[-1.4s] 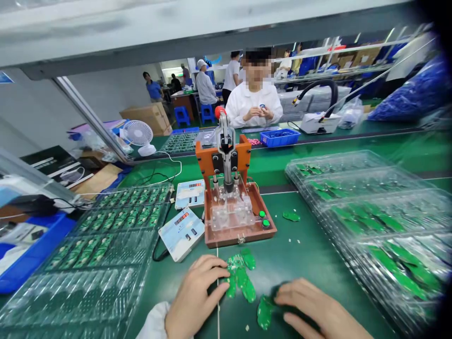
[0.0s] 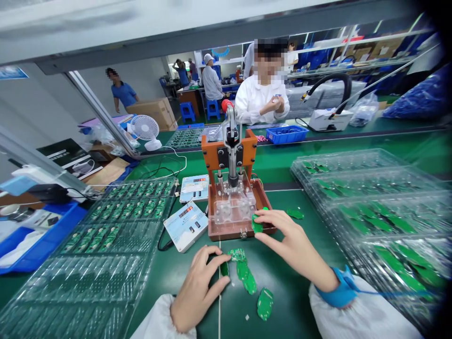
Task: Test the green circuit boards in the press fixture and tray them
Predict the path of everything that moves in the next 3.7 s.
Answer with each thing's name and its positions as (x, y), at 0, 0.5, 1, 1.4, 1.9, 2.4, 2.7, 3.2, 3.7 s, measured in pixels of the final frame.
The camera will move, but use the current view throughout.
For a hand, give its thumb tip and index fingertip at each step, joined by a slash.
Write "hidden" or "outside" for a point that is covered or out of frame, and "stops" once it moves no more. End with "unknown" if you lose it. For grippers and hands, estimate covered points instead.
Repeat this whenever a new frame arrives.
press lever with red handle: (227, 105) (227, 105) (227, 105) (227, 105) (227, 105) (233, 112) (242, 163) (236, 175) (236, 175)
green circuit board: (225, 268) (225, 261) (226, 213) stops
green circuit board: (257, 223) (245, 209) (244, 210) (244, 210) (238, 211) (238, 211) (238, 211) (238, 211) hidden
left hand: (225, 274)/(230, 260) (226, 270)/(227, 258) (227, 218)/(228, 209) (227, 218)/(229, 210) (228, 228)/(230, 226) (253, 264)/(257, 258) (254, 261)/(258, 258) (249, 254)/(250, 256) (195, 227)/(197, 193)
right hand: (257, 232)/(255, 223) (244, 214)/(243, 209) (245, 216)/(243, 211) (247, 212)/(245, 210) (247, 114)/(245, 105) (230, 100)/(216, 85) (241, 178)/(222, 158) (247, 192)/(228, 178) (245, 193)/(231, 174)

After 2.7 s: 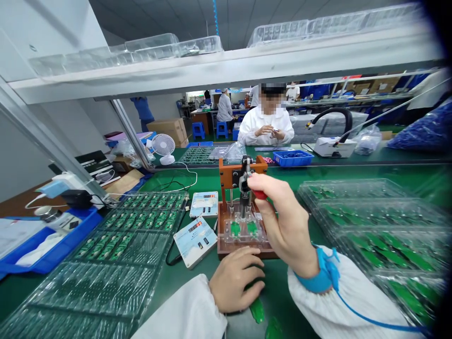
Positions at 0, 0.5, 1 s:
press lever with red handle: (260, 188) (252, 197) (252, 196)
left hand: (263, 285)/(267, 281) (259, 274)/(260, 278) (203, 243)/(207, 209)
right hand: (258, 200)/(245, 183) (260, 212)/(247, 198) (258, 213)/(250, 196)

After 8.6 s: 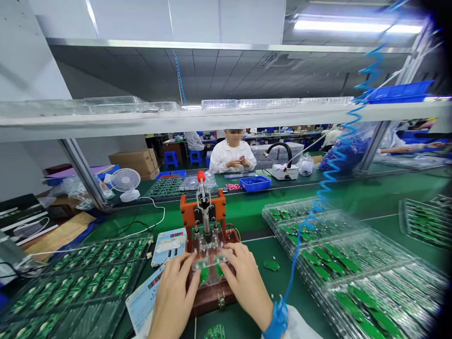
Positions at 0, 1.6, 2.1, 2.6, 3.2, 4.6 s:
green circuit board: (220, 268) (417, 307) (392, 301) hidden hidden hidden
green circuit board: hidden hidden hidden outside outside (222, 268)
right hand: (226, 262)/(218, 255) (413, 294)/(404, 288) (383, 283)/(378, 271) outside outside (222, 274)/(217, 263)

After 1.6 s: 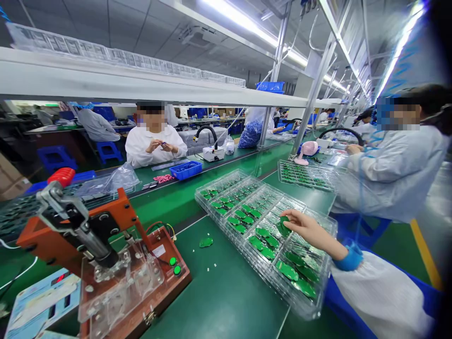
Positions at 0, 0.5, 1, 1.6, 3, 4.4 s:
green circuit board: (285, 226) (276, 228) hidden hidden hidden hidden
green circuit board: hidden hidden outside outside (143, 286) (136, 292)
green circuit board: hidden hidden hidden outside outside (103, 316)
right hand: (282, 220)/(280, 218) (271, 220)/(269, 213) (237, 314)/(228, 305) outside (145, 292)/(136, 285) (118, 206)/(111, 195)

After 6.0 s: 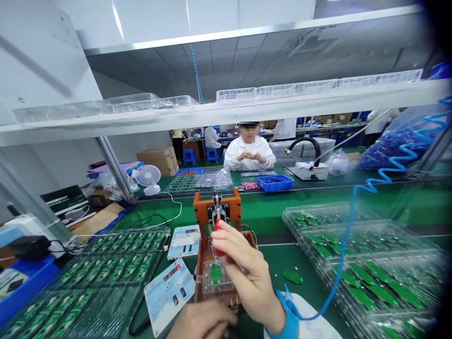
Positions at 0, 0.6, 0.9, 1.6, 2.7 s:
left hand: (228, 321)/(236, 326) (186, 281)/(190, 240) (185, 295)/(189, 245) (178, 294)/(185, 245) (159, 298)/(163, 263)

